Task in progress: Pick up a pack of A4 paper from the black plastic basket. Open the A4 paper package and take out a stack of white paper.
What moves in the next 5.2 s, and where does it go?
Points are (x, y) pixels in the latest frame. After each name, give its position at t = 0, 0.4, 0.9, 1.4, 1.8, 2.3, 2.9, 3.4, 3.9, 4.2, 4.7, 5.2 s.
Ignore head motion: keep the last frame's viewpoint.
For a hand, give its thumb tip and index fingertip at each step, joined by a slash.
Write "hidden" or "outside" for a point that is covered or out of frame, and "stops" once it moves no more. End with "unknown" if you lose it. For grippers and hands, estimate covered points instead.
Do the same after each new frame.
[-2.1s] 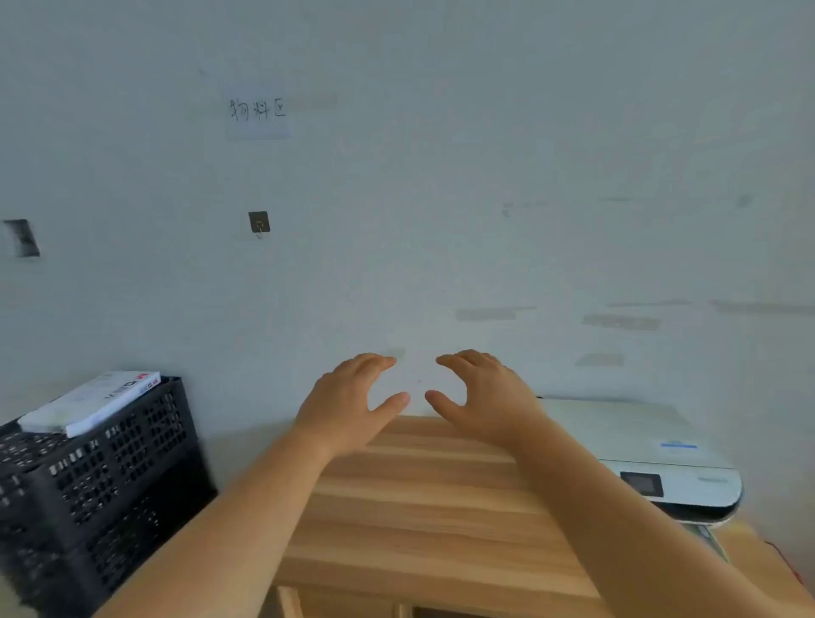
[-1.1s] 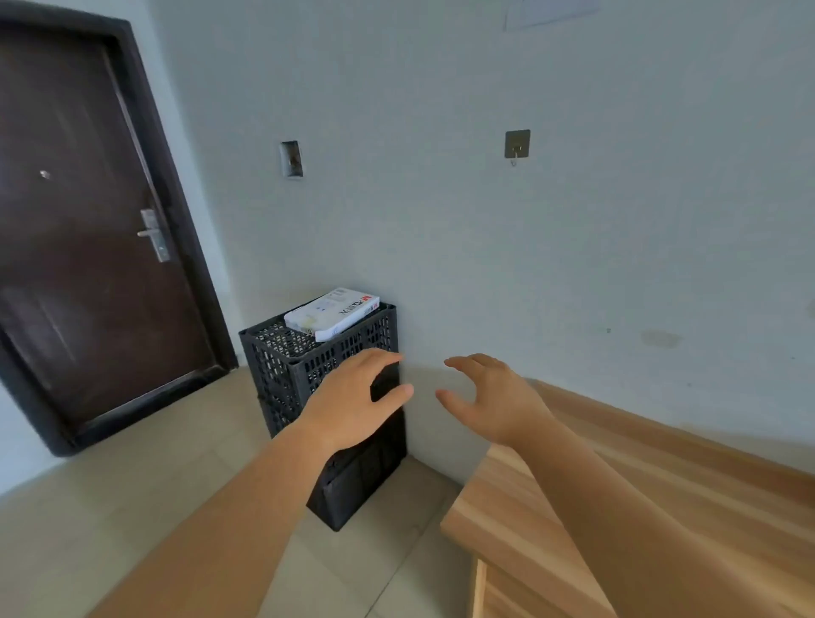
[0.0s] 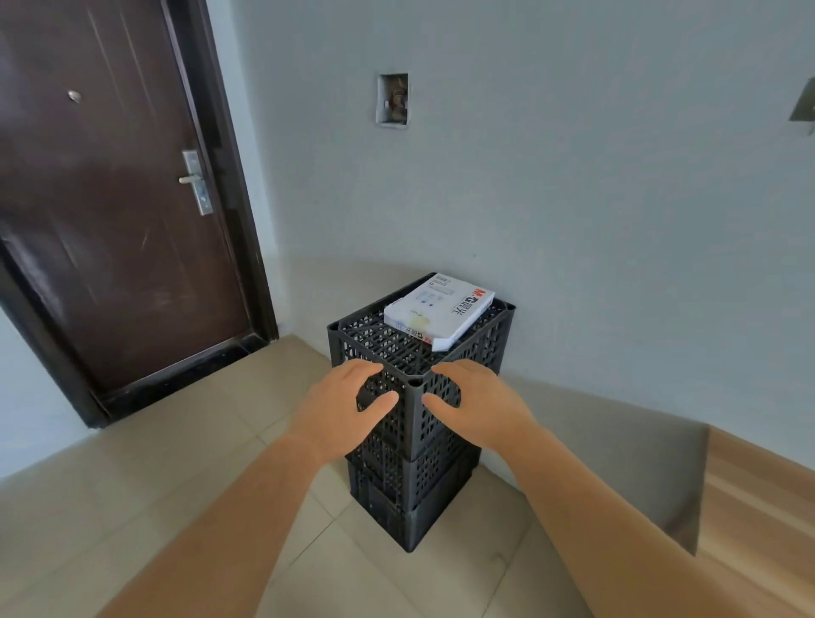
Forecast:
M&G A4 paper package: (439, 310) (439, 310) (439, 310) (439, 310) (439, 310) (439, 310) (436, 305) (435, 306) (433, 309) (430, 301) (429, 291) (430, 291)
left hand: (393, 390)/(381, 366) (366, 325)/(358, 309) (363, 304)/(367, 298) (386, 307)/(394, 300) (397, 294)/(403, 288) (406, 302)/(413, 297) (410, 309)/(419, 302) (412, 329)/(428, 309) (410, 337)/(427, 318) (410, 318)/(417, 319) (401, 302)/(404, 301) (406, 312)/(413, 315)
right hand: (424, 391)/(433, 363) (391, 330)/(399, 315) (378, 311)/(391, 302) (395, 309)/(412, 306) (418, 305)/(431, 302) (431, 320)/(433, 324) (407, 340)/(406, 344) (432, 333)/(450, 323) (440, 350)/(457, 333) (432, 339)/(448, 326) (427, 309)/(426, 313) (427, 307)/(425, 308)

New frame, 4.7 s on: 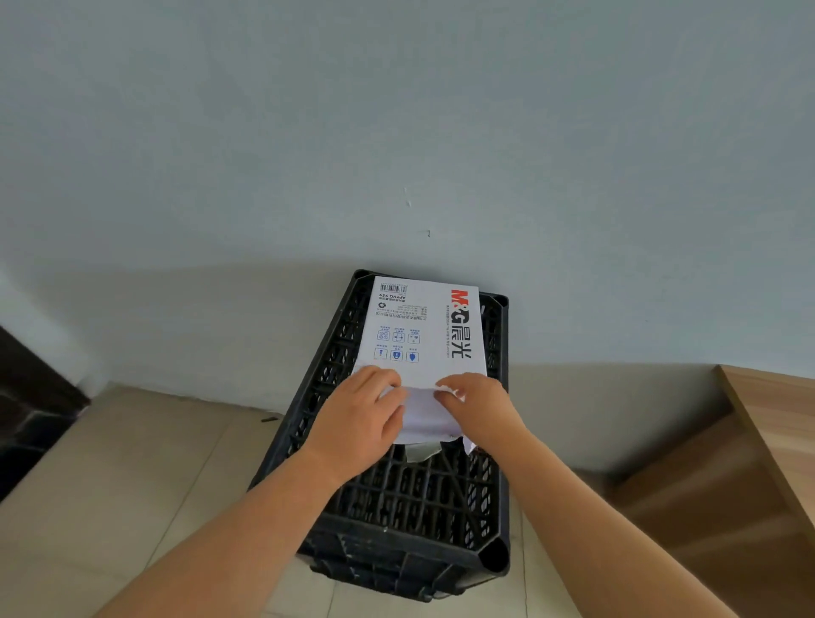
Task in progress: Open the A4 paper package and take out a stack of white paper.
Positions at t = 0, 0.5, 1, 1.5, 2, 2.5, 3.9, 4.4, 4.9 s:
M&G A4 paper package: (424, 350) (420, 347) (421, 343) (418, 348) (405, 384) stops
stack of white paper: (427, 426) (418, 427) (417, 427) (414, 431) (428, 449) (410, 459) outside outside (668, 576)
left hand: (399, 409)/(400, 400) (395, 402)/(399, 394) (393, 403)/(390, 405) (359, 447)/(382, 428) (385, 445)/(385, 453) (351, 434)/(343, 411) outside outside (473, 613)/(527, 541)
right hand: (439, 390)/(434, 392) (440, 388)/(448, 401) (441, 388)/(447, 402) (436, 416)/(435, 394) (475, 435)/(486, 433) (480, 480)/(474, 472) outside outside outside

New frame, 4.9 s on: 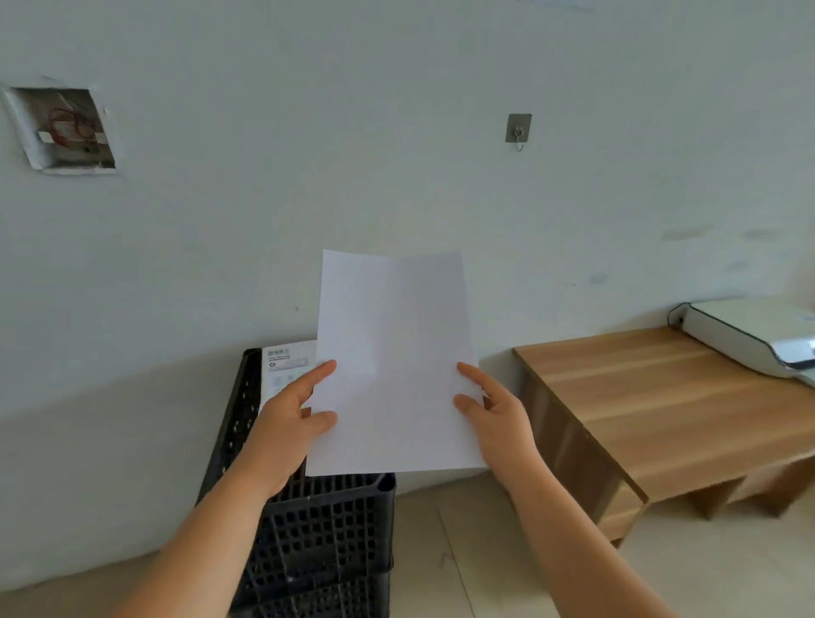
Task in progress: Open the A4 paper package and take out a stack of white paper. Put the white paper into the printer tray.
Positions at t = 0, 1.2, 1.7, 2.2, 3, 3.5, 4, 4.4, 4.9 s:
stack of white paper: (393, 364) outside outside outside outside outside outside outside outside
left hand: (335, 414)/(338, 360) outside outside outside outside outside outside outside outside
right hand: (458, 395)/(457, 366) outside outside outside outside outside outside outside outside

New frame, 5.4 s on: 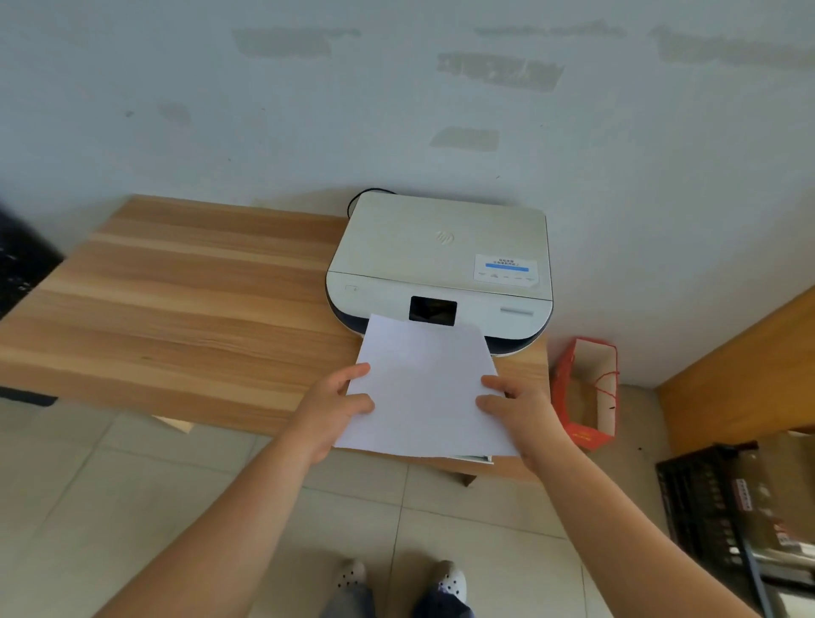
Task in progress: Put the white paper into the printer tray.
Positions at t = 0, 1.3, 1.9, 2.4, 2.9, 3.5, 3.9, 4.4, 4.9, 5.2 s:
stack of white paper: (425, 387) (425, 416) (427, 406) (428, 395) (426, 382) (424, 385) (424, 392) stops
left hand: (371, 406)/(370, 368) (374, 440)/(376, 410) (377, 420)/(383, 390) (380, 398)/(384, 369) (375, 372)/(382, 346) (398, 387)/(400, 360) (392, 397)/(392, 372) (395, 434)/(409, 394) (394, 434)/(422, 394) (395, 435)/(423, 395)
right hand: (478, 400)/(480, 378) (465, 447)/(469, 429) (468, 426)/(472, 406) (471, 403)/(475, 385) (467, 380)/(472, 365) (446, 388)/(449, 370) (444, 413)/(448, 388) (438, 437)/(440, 395) (444, 447)/(442, 398) (446, 444)/(443, 400)

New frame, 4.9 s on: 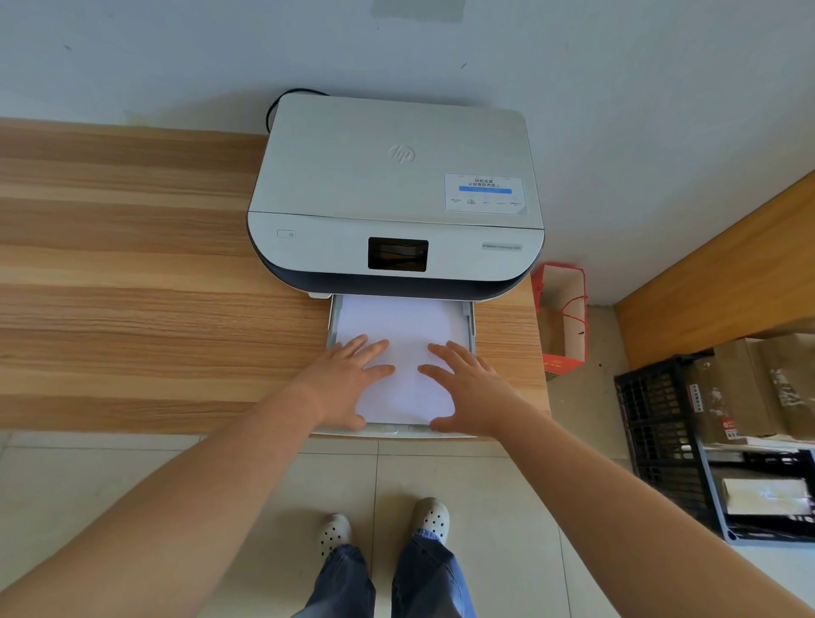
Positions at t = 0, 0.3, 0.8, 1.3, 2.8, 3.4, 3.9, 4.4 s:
printer paper tray: (397, 429) (397, 429) (397, 429) (397, 429) (397, 408) (394, 415) (388, 426) (385, 427)
left hand: (366, 414)/(396, 360) (368, 415)/(397, 361) (369, 414)/(396, 364) (368, 413)/(396, 365) (332, 331)/(329, 346) (340, 333)/(333, 345) (375, 436)/(366, 404) (344, 446)/(338, 412)
right hand: (429, 420)/(420, 362) (430, 417)/(421, 363) (428, 419)/(418, 366) (427, 420)/(417, 359) (474, 344)/(475, 357) (474, 345)/(474, 357) (413, 424)/(430, 411) (434, 428)/(441, 400)

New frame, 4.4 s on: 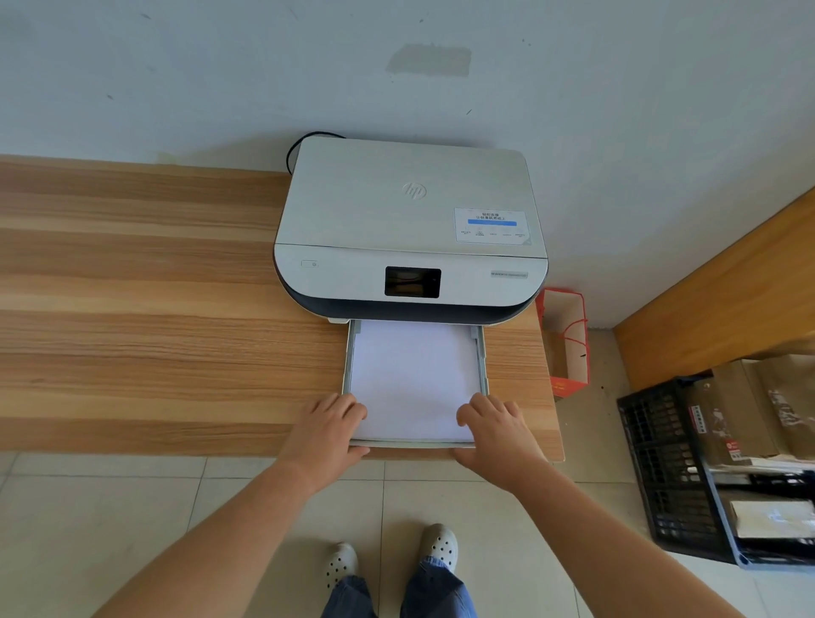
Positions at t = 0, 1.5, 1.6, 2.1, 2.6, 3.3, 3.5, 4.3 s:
printer paper tray: (411, 443) (413, 366) (414, 362) (416, 342) (414, 335) (413, 323) stops
left hand: (364, 465)/(358, 432) (367, 374)/(365, 320) (369, 368)/(371, 308) (369, 348)/(374, 283) (368, 339)/(373, 279) (373, 329)/(373, 277) (375, 327)/(374, 275) (382, 330)/(372, 283)
right hand: (450, 447)/(456, 420) (454, 375)/(453, 330) (454, 368)/(452, 316) (452, 348)/(457, 285) (451, 342)/(457, 285) (454, 332)/(457, 286) (454, 329)/(457, 286) (456, 336)/(457, 285)

